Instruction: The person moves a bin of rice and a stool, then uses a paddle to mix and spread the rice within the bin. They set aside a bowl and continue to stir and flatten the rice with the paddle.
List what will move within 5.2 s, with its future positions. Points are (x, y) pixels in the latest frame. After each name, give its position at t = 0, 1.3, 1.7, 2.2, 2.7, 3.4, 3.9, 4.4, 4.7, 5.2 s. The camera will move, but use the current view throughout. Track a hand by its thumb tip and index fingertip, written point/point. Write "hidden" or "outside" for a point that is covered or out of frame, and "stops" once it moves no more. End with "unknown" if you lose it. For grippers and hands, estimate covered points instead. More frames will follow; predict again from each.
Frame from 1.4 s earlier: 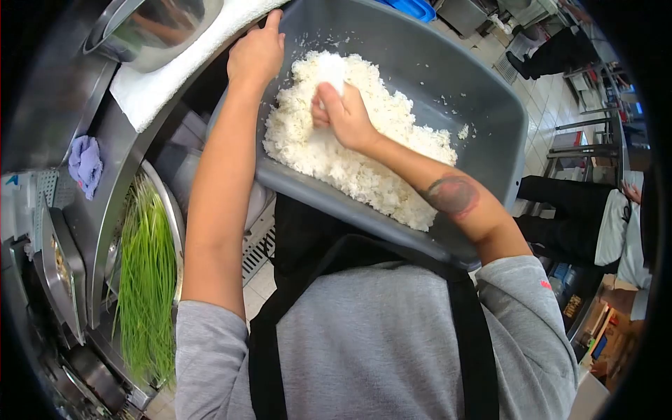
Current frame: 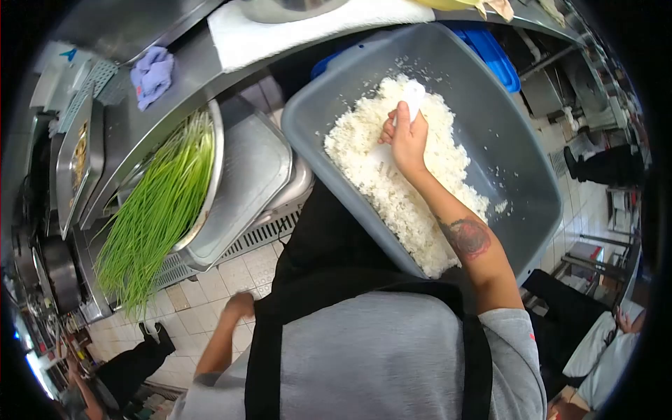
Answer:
white slotted rice paddle: (397, 132) (419, 111) (470, 118) (502, 204) (491, 195) (474, 158) (439, 181) (475, 201) (426, 224) (474, 145)
left hand: (250, 303)/(250, 302) (353, 80)/(326, 72) (356, 73)/(326, 73) (354, 73)/(326, 72) (362, 70)/(333, 65) (359, 72)/(329, 65) (356, 73)/(329, 70) stops
right hand: (402, 103)/(391, 117) (456, 63)/(433, 73) (498, 80)/(488, 89) (515, 162)/(508, 172) (505, 153)/(491, 169) (536, 109)/(503, 107) (431, 140)/(428, 139) (483, 154)/(475, 153) (411, 207)/(411, 191) (480, 91)/(478, 86)

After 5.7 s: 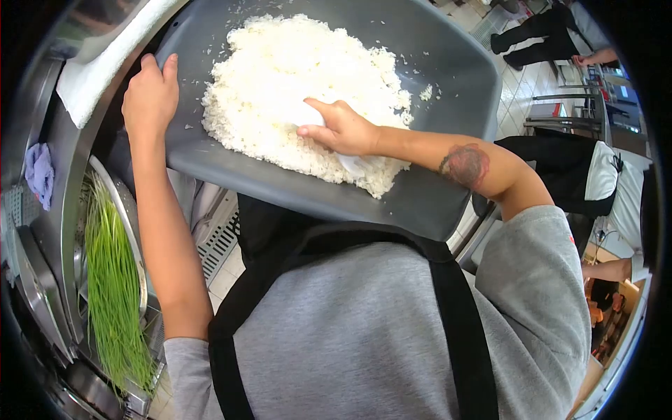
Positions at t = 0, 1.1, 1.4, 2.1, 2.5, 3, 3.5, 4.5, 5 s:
white slotted rice paddle: (336, 142) (347, 61) (325, 13) (354, 40) (297, 1) (315, 19) (314, 34) (295, 98) (262, 35)
right hand: (301, 130)/(300, 113) (322, 34)/(326, 42) outside (349, 0)/(345, 9) outside outside outside/(297, 3) (282, 53)/(281, 74) outside

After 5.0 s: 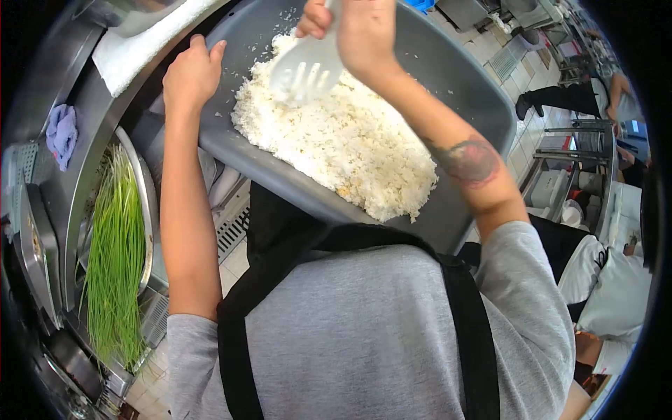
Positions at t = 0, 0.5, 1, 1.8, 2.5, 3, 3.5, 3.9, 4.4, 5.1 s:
white slotted rice paddle: (317, 50) (343, 121) (336, 89) (340, 76) (314, 104) (285, 47) (333, 70) (364, 37) (345, 23) (393, 84)
right hand: outside/(316, 5) (311, 85)/(319, 100) (328, 48)/(329, 67) (344, 27)/(342, 41) (312, 55)/(310, 75) outside/(292, 1) (303, 19)/(310, 34) (381, 1)/(372, 13) outside (396, 38)/(386, 63)

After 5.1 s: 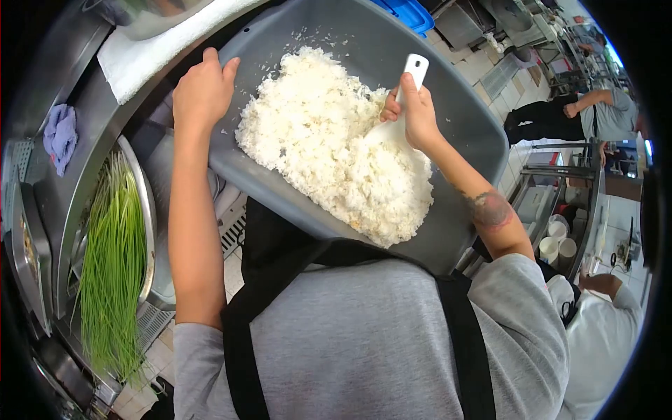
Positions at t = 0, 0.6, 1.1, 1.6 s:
white slotted rice paddle: (399, 113) (335, 44) (363, 104) (379, 137)
right hand: (405, 69)/(393, 92) (353, 3)/(341, 19) (362, 49)/(352, 79) (369, 101)/(372, 122)

